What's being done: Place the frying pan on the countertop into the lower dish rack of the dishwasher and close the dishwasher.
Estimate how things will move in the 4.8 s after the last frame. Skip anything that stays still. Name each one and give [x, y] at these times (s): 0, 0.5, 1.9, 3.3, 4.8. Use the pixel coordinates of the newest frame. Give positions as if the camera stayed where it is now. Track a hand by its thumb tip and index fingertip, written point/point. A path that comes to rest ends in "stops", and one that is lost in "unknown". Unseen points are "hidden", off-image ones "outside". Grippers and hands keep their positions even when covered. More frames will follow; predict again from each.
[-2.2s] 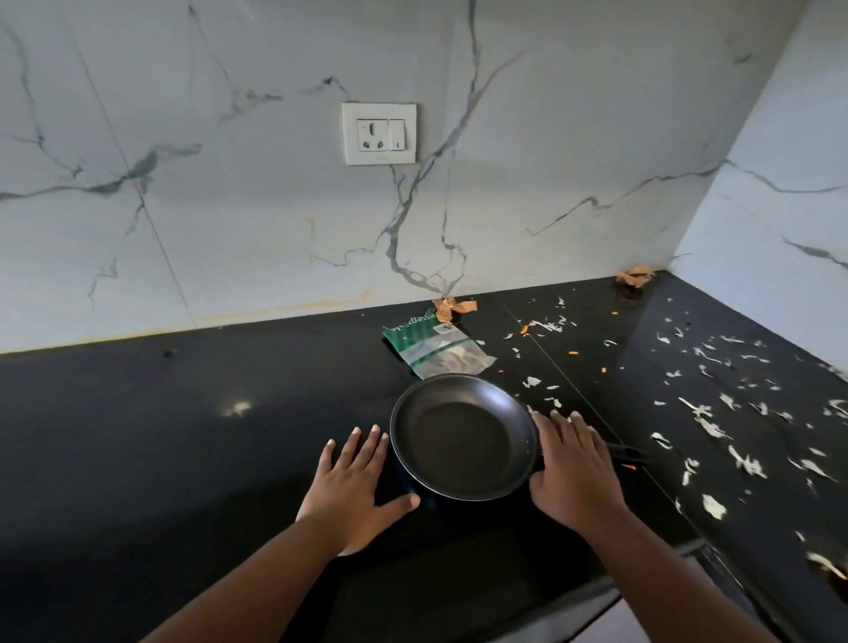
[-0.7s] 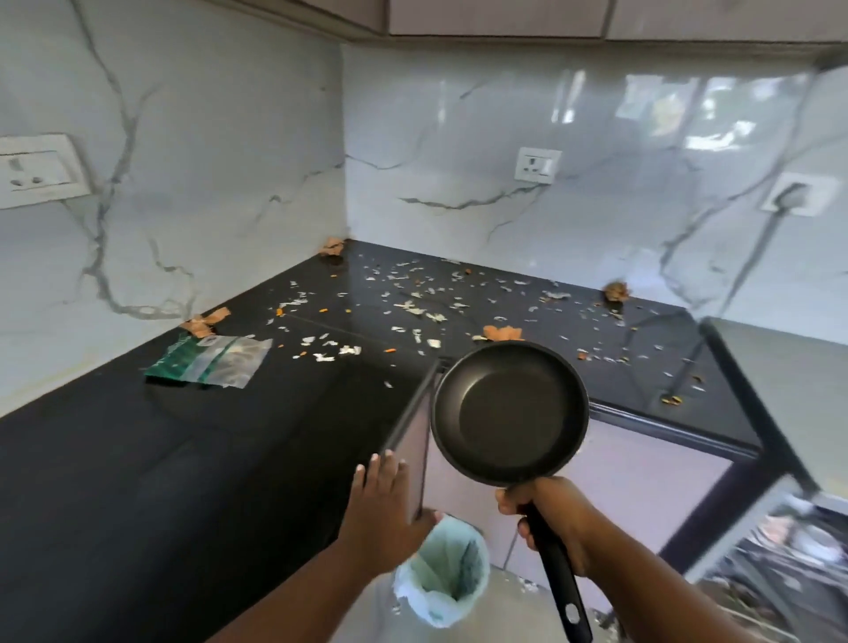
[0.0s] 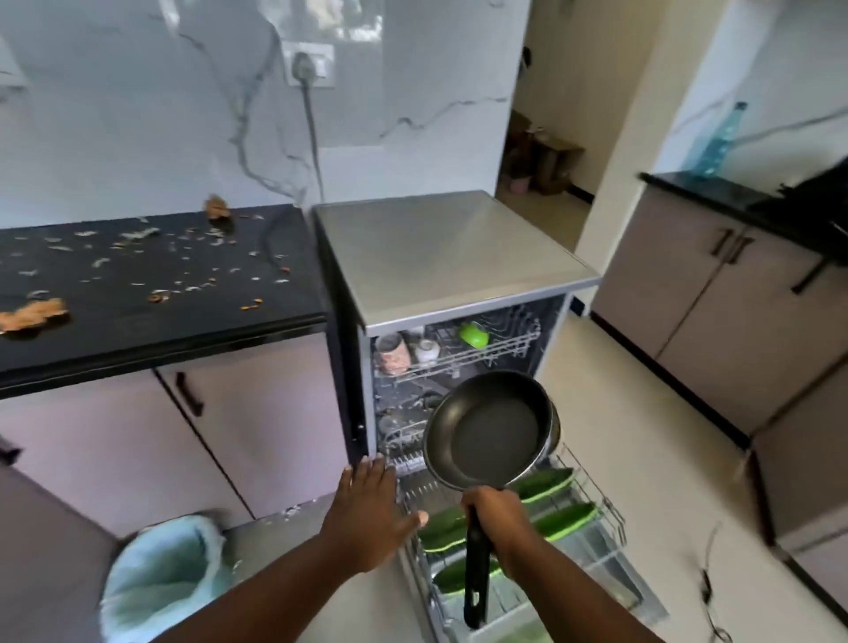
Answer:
black and blue frying pan: [488, 432] [607, 527] [593, 531] [585, 540] [484, 399]
lower wire dish rack: [504, 517] [504, 517] [504, 517] [504, 517] [496, 487]
left hand: [432, 505]/[394, 453] [521, 537]/[495, 499] [535, 549]/[526, 545] [502, 578]/[495, 582] [433, 571]/[450, 574]
right hand: [465, 508]/[469, 507] [564, 560]/[568, 565] [559, 534]/[556, 561] [566, 546]/[563, 563] [578, 516]/[565, 520]

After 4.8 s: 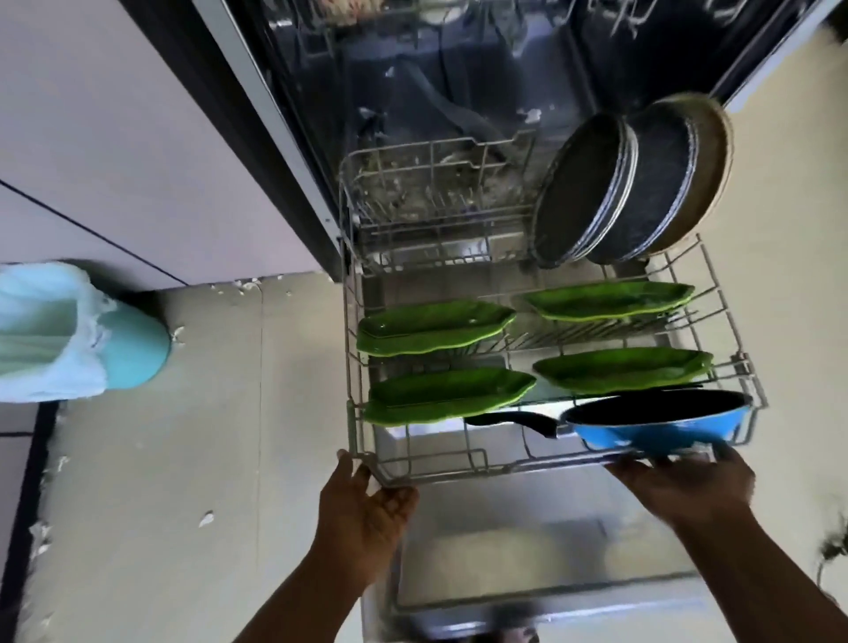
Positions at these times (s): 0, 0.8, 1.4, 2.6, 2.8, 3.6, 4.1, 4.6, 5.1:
lower wire dish rack: [537, 325] [487, 149] [487, 177] [487, 177] [487, 177] hidden hidden hidden hidden
steel dishwasher door: [543, 544] [543, 544] [522, 410] [595, 437] [729, 380] outside outside outside hidden
left hand: [355, 447]/[386, 460] [337, 181]/[355, 191] [357, 534]/[391, 559] unknown
right hand: [692, 433]/[651, 422] [596, 158]/[577, 174] [637, 557]/[659, 577] outside outside unknown

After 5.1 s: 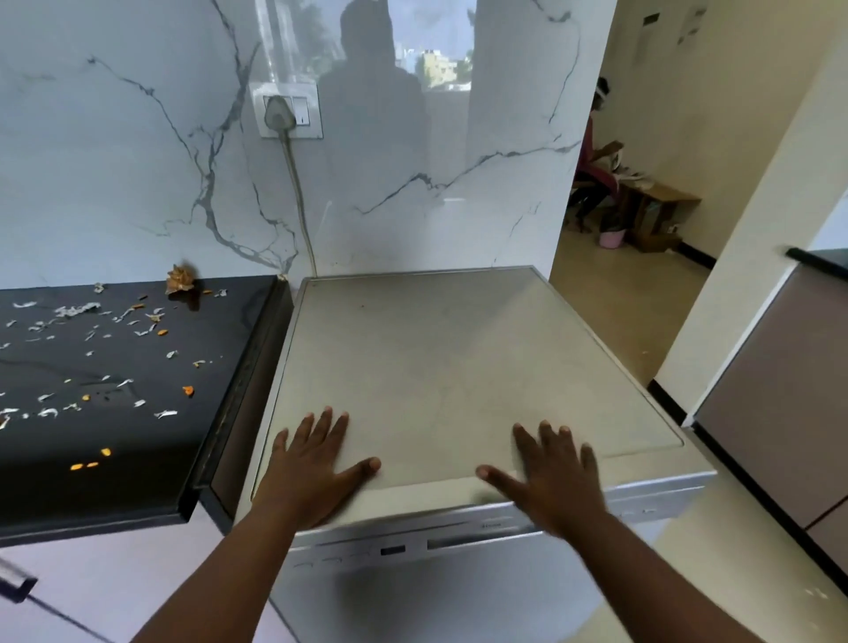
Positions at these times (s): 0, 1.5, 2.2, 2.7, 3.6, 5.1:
left hand: [376, 460]/[344, 405] [240, 211]/[205, 164] [228, 134]/[204, 105] [241, 158]/[223, 140] [272, 314]/[254, 283] [305, 566]/[323, 486]
right hand: [485, 471]/[519, 417] [244, 222]/[280, 182] [299, 157]/[300, 109] [289, 164]/[289, 116] [280, 332]/[298, 273] [456, 473]/[463, 435]

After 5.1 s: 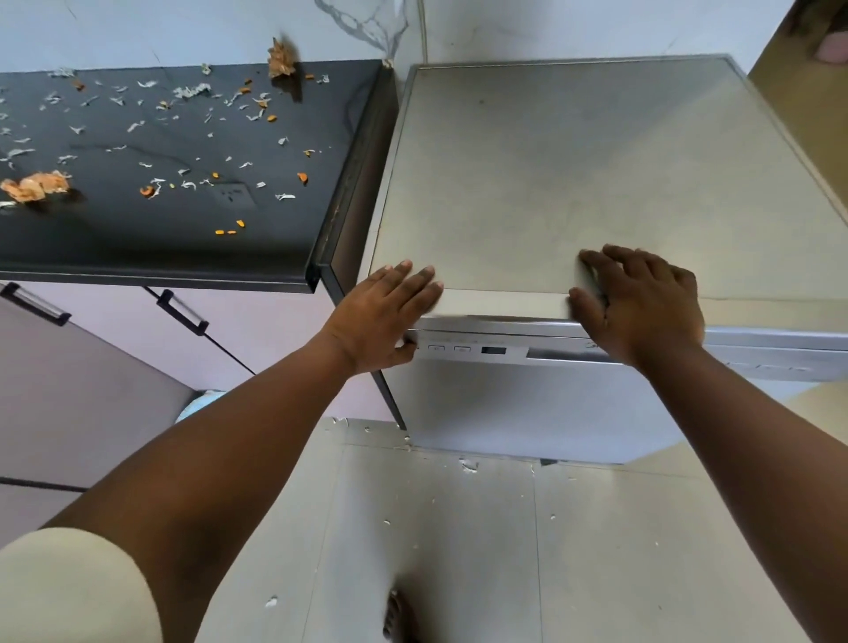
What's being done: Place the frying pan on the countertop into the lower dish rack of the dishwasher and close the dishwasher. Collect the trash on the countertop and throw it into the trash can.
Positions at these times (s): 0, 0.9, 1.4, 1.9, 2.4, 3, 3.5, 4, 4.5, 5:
crumpled brown paper: [36, 186] [36, 186] [36, 186] [36, 186] [36, 186] [36, 186] [36, 186] [51, 181] [86, 161] [109, 131]
left hand: [412, 350]/[432, 285] [464, 321]/[442, 232] [464, 320]/[442, 231] [464, 322]/[442, 231] [460, 311]/[440, 234] [310, 207]/[303, 159] [128, 155]/[96, 127] [35, 179]/[19, 149] [61, 148]/[82, 146] [99, 129]/[97, 114]
right hand: [578, 291]/[589, 256] [574, 286]/[589, 241] [573, 288]/[588, 243] [574, 288]/[589, 243] [548, 267]/[591, 237] [308, 185]/[347, 149] [151, 139]/[179, 108] [111, 134]/[147, 100] [154, 107]/[180, 70] [249, 58]/[254, 30]

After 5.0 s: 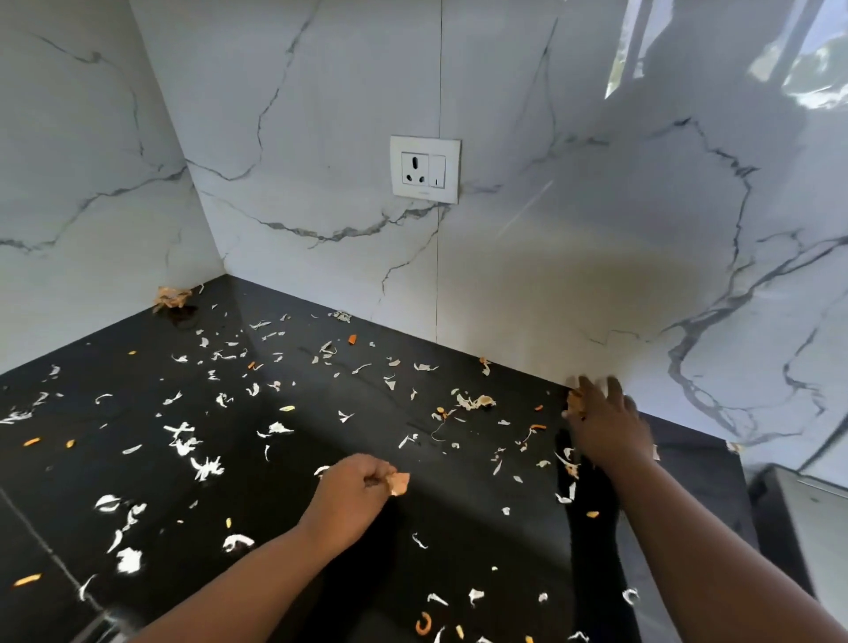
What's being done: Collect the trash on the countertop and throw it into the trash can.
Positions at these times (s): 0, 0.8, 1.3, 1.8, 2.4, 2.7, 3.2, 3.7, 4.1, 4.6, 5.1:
crumpled brown paper: [396, 483] [242, 627] outside outside hidden hidden hidden hidden hidden hidden hidden
crumpled brown paper: [575, 402] [357, 482] outside outside hidden hidden hidden hidden hidden hidden hidden
left hand: [388, 481]/[401, 478] [208, 639]/[212, 637] outside outside outside outside outside outside outside outside outside
right hand: [570, 412]/[582, 379] [340, 502]/[323, 490] outside outside outside outside outside outside outside outside outside

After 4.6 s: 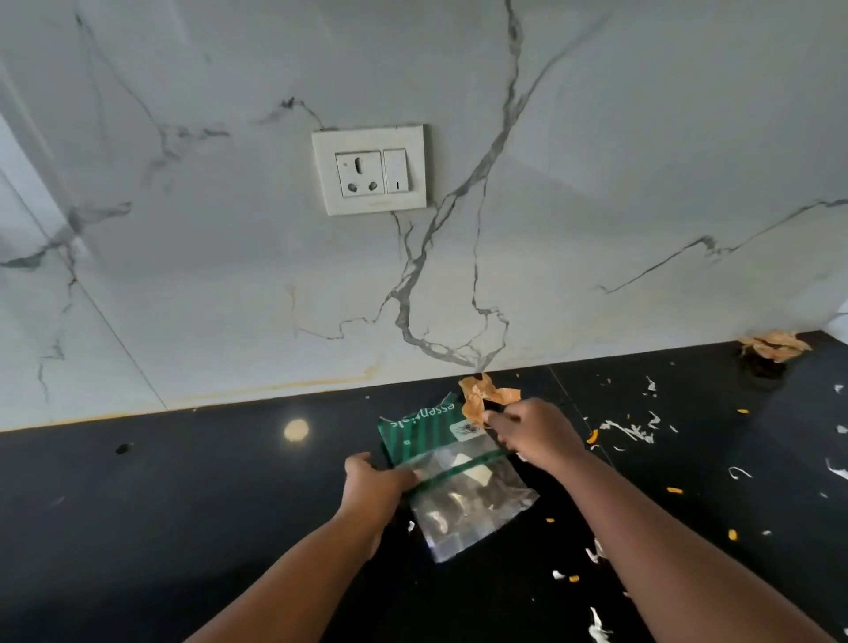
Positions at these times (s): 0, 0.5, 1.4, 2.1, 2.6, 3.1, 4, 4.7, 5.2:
crumpled brown paper scrap: [485, 396] [471, 406] outside hidden hidden outside hidden hidden hidden
green and clear plastic bag: [454, 477] [414, 473] outside hidden hidden outside outside hidden hidden
left hand: [422, 476]/[379, 461] [374, 485]/[375, 479] outside unknown
right hand: [489, 414]/[505, 439] [485, 412]/[473, 407] outside unknown

